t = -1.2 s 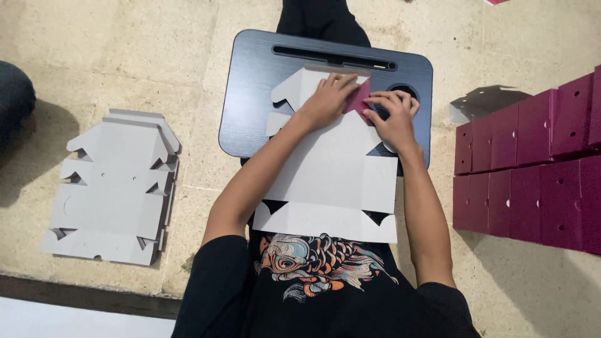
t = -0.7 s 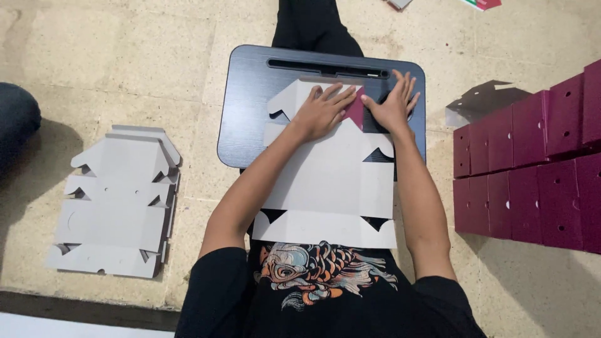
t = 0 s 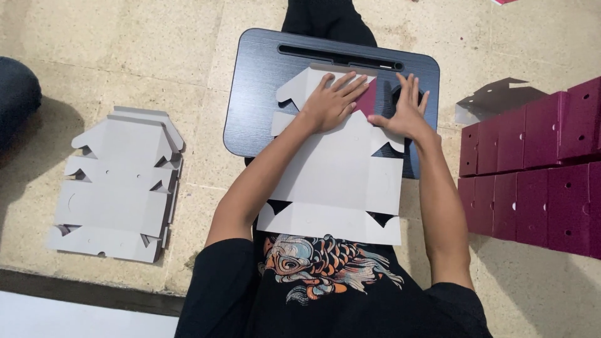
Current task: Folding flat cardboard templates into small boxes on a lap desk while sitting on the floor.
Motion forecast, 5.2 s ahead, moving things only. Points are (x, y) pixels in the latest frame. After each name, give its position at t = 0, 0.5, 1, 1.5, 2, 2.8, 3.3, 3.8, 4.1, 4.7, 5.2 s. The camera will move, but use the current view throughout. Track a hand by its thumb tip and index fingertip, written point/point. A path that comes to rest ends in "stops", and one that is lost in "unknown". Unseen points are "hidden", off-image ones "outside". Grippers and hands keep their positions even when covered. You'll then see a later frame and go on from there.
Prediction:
left hand: (357, 105)/(369, 83) (358, 106)/(370, 84) (357, 107)/(370, 85) (357, 107)/(370, 85) (358, 105)/(371, 84) (357, 104)/(370, 86) (355, 103)/(369, 85) (354, 103)/(366, 84) (354, 98)/(363, 79) (296, 97)/(275, 85) (310, 101)/(313, 95)
right hand: (366, 119)/(397, 74) (374, 82)/(406, 52) (375, 77)/(404, 54) (376, 76)/(405, 54) (375, 77)/(405, 55) (375, 74)/(409, 49) (363, 126)/(392, 75) (367, 84)/(395, 54) (363, 125)/(383, 76) (344, 134)/(355, 105) (324, 126)/(328, 92)

